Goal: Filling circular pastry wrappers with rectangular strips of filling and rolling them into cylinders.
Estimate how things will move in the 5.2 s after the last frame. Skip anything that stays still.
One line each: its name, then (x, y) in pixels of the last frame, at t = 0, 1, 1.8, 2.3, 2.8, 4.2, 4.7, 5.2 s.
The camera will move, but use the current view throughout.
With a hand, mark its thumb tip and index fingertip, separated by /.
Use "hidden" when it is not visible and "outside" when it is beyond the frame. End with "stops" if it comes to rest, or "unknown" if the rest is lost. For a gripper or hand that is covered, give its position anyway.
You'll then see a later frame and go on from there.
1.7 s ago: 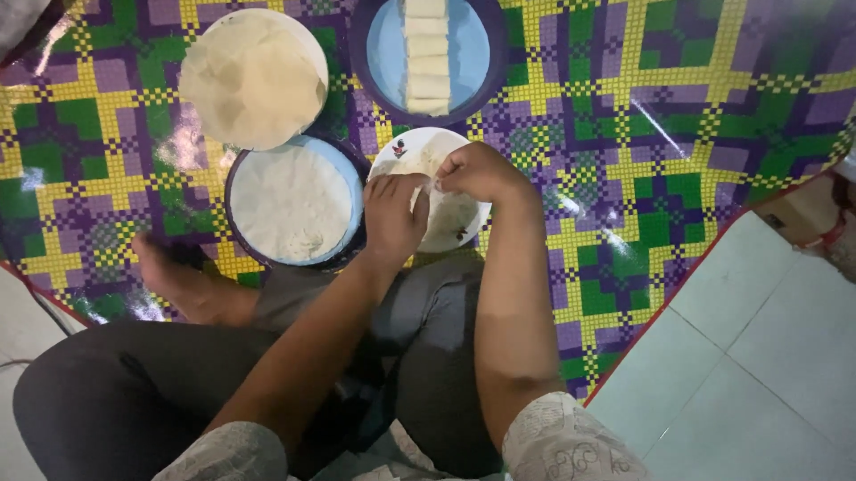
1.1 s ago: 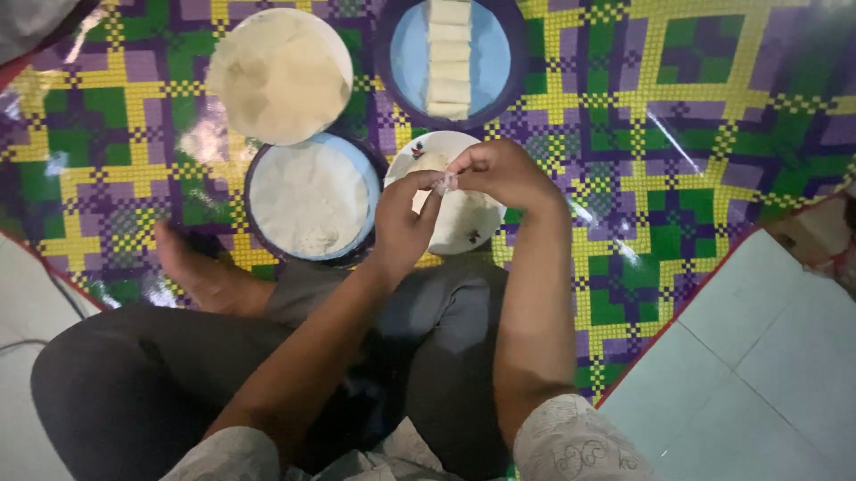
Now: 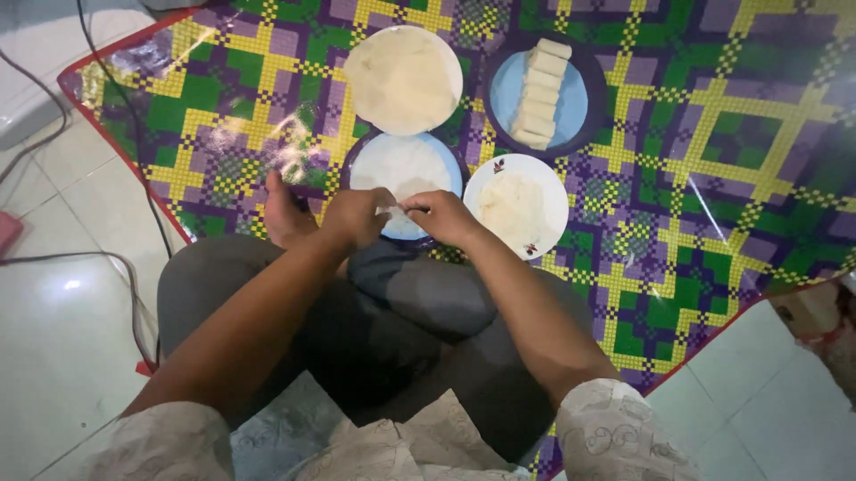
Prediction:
pinch of white shredded filling: (396, 211) (393, 214) (401, 214) (399, 212) (398, 206) (413, 245) (412, 253) (413, 243)
left hand: (383, 219)/(385, 205) (380, 224)/(391, 209) (382, 211)/(390, 190) (384, 216)/(391, 194) (383, 217)/(390, 193) (391, 240)/(393, 236) stops
right hand: (411, 212)/(402, 206) (405, 216)/(405, 212) (421, 201)/(402, 178) (416, 214)/(401, 193) (412, 215)/(404, 200) (431, 249)/(420, 244) (442, 249)/(409, 229) (432, 240)/(420, 228)

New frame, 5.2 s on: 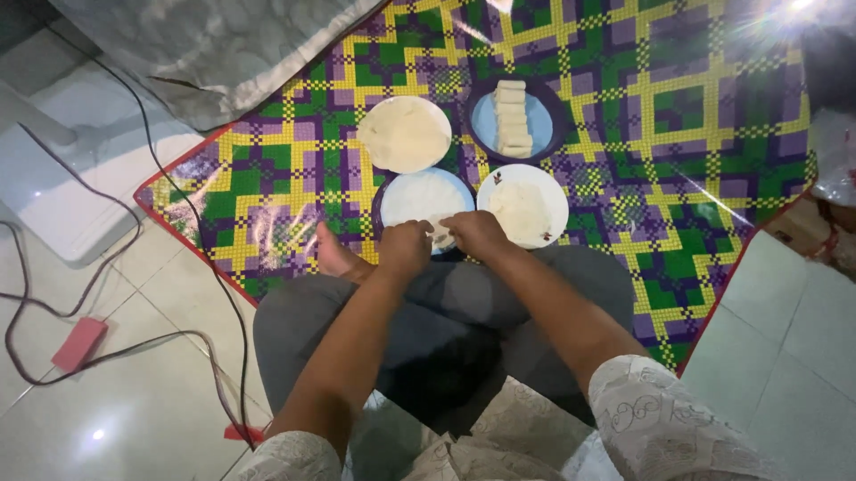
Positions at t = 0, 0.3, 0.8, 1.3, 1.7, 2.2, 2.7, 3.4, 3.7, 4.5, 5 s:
pinch of white shredded filling: (440, 237) (441, 234) (438, 229) (436, 222) (434, 220) (428, 213) (433, 213) (442, 213) stops
pinch of white shredded filling: hidden hidden hidden hidden hidden hidden hidden hidden hidden (511, 190) (472, 188)
left hand: (427, 239)/(428, 234) (427, 237)/(427, 231) (424, 234)/(426, 228) (424, 229)/(426, 222) (423, 223)/(425, 217) (421, 222)/(422, 211) (482, 203)/(484, 192) (503, 210)/(498, 201) (497, 203)/(496, 197) (513, 197)/(508, 193) (471, 198)/(466, 193)
right hand: (455, 231)/(442, 223) (454, 223)/(439, 213) (453, 219)/(431, 201) (444, 212)/(425, 195) (440, 212)/(430, 197) (439, 212)/(424, 192) (560, 170)/(554, 160) (517, 204)/(520, 200) (515, 205)/(517, 201) (516, 188)/(509, 187) (481, 188)/(477, 183)

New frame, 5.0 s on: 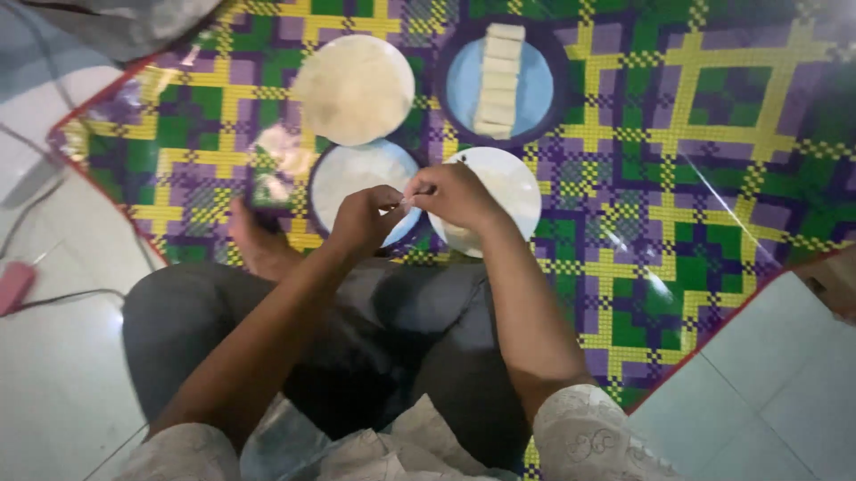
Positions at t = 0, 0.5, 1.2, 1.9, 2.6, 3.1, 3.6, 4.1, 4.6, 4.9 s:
pinch of white shredded filling: (407, 200) (341, 227) hidden hidden hidden hidden hidden hidden hidden hidden
left hand: (405, 212)/(403, 202) (332, 231)/(339, 222) (329, 231)/(334, 222) (457, 222)/(459, 210) (458, 213)/(457, 207) (462, 201)/(462, 200) (459, 204)/(459, 194) (463, 214)/(461, 206) (464, 207)/(463, 202) (463, 204)/(463, 195)
right hand: (414, 205)/(410, 198) (362, 229)/(350, 222) (374, 220)/(364, 208) (495, 208)/(492, 201) (480, 211)/(471, 200) (475, 212)/(467, 199) (480, 209)/(474, 199) (475, 208)/(475, 203) (471, 201)/(480, 202) (477, 203)/(482, 201)

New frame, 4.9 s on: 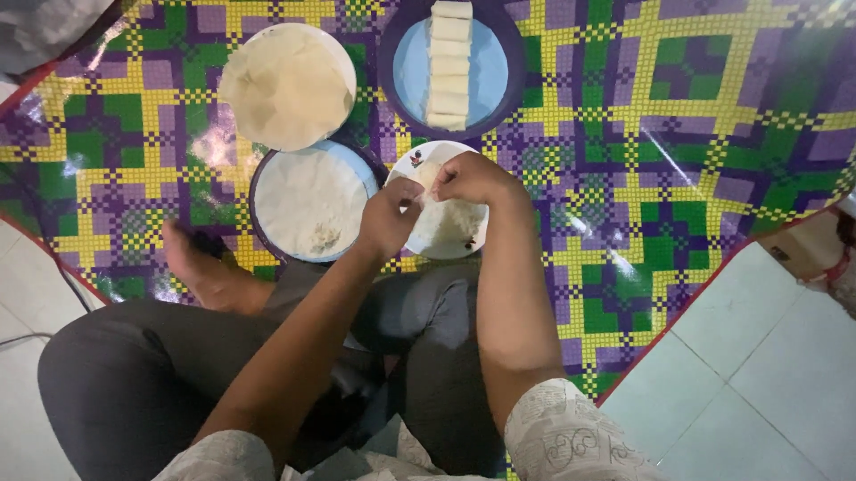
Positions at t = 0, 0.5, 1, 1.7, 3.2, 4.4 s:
pinch of white shredded filling: (427, 195) (427, 198) (423, 193) (428, 173) (315, 233) (321, 231)
left hand: (419, 202)/(419, 192) (418, 208)/(417, 203) (418, 199)/(418, 189) (424, 177)/(423, 171) (302, 241)/(311, 218) (300, 245)/(307, 224)
right hand: (436, 199)/(443, 196) (443, 204)/(435, 194) (431, 202)/(427, 190) (437, 178)/(435, 174) (328, 242)/(324, 231) (337, 226)/(327, 216)

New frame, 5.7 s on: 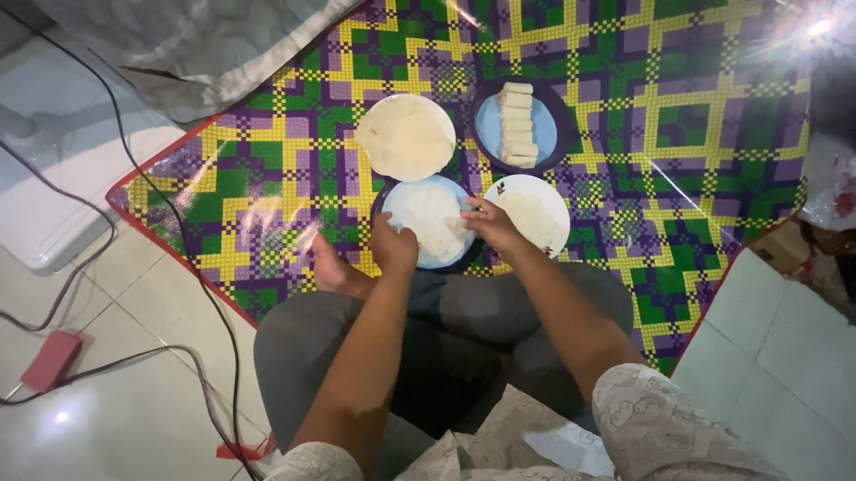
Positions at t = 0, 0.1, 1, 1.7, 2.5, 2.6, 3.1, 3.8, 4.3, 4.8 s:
thin white round pastry wrapper: (429, 222) (430, 222) (429, 219) (426, 217) (430, 216) (430, 216) (431, 214) (431, 207) stops
left hand: (401, 229)/(390, 212) (403, 230)/(395, 215) (402, 224)/(401, 210) (409, 219)/(411, 203) (419, 224)/(421, 206) (419, 224)/(421, 205) (428, 227)/(429, 207) (446, 237)/(439, 211) (452, 236)/(442, 207) (451, 246)/(440, 207)
right hand: (463, 222)/(467, 200) (462, 223)/(464, 200) (456, 217)/(454, 205) (438, 250)/(424, 212) (446, 232)/(431, 212) (448, 229)/(429, 206) (441, 231)/(430, 204) (447, 233)/(443, 182) stops

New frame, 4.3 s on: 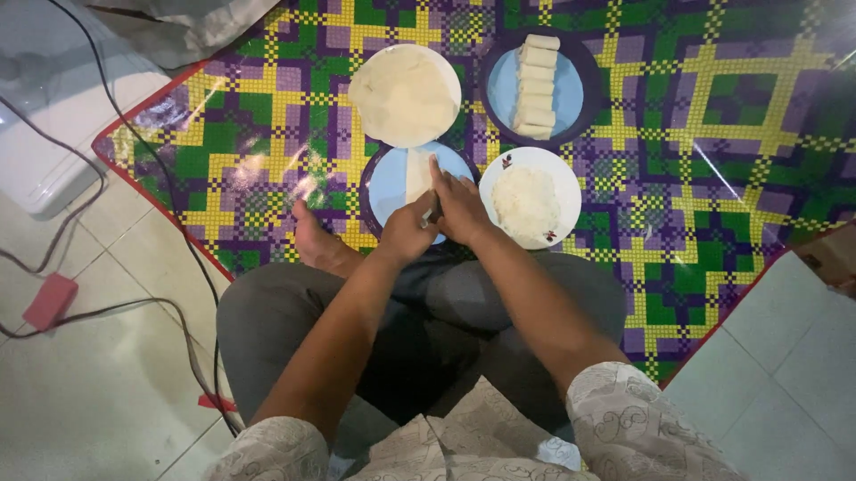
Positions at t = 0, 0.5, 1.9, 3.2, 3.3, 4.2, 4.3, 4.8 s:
left hand: (436, 225)/(430, 190) (437, 233)/(431, 189) (421, 229)/(430, 220) (417, 226)/(414, 213) (413, 224)/(410, 213) (419, 226)/(410, 221) (426, 235)/(421, 219) (418, 231)/(423, 214)
right hand: (442, 218)/(435, 156) (439, 213)/(431, 158) (441, 221)/(433, 201) (427, 220)/(433, 210) (426, 222)/(433, 212) (435, 219)/(456, 224) stops

